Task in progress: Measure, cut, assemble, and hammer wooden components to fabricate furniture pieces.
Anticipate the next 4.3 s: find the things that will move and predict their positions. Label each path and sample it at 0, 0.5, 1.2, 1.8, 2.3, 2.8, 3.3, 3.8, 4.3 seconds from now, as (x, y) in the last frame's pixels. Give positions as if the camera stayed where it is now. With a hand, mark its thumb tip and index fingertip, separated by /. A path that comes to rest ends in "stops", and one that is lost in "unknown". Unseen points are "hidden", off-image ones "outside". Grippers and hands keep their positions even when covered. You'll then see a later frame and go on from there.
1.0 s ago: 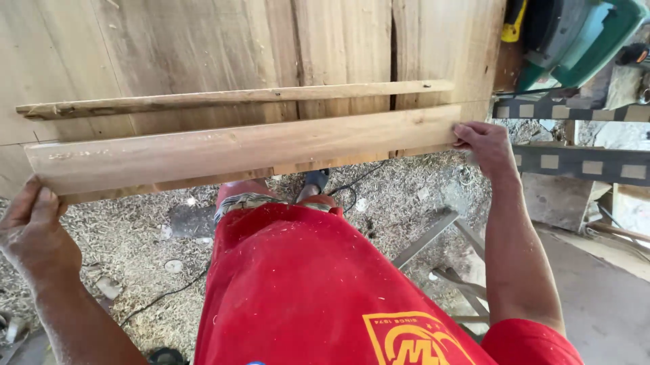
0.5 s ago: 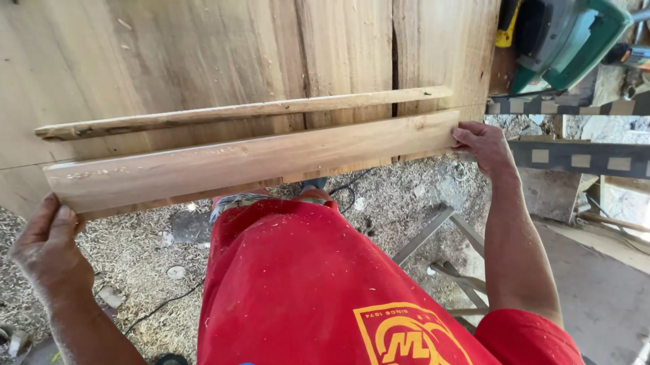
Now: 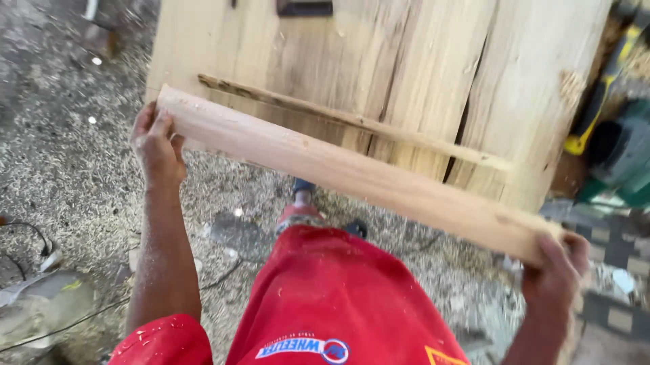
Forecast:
wide pale wooden plank: (340, 172) (403, 217) (410, 207) (405, 217) (342, 233) (327, 231) (337, 161) (327, 159) (349, 161)
left hand: (174, 103)/(169, 90) (256, 46)/(264, 49) (243, 67)/(263, 70) (247, 68)/(267, 70) (235, 56)/(256, 45) (206, 67)/(226, 57) (222, 145)/(232, 136) (260, 160)/(257, 175) (206, 149)/(178, 125)
right hand: (554, 224)/(558, 225) outside outside outside outside outside (548, 190)/(535, 186) (511, 194)/(516, 185) (501, 204)/(502, 199)

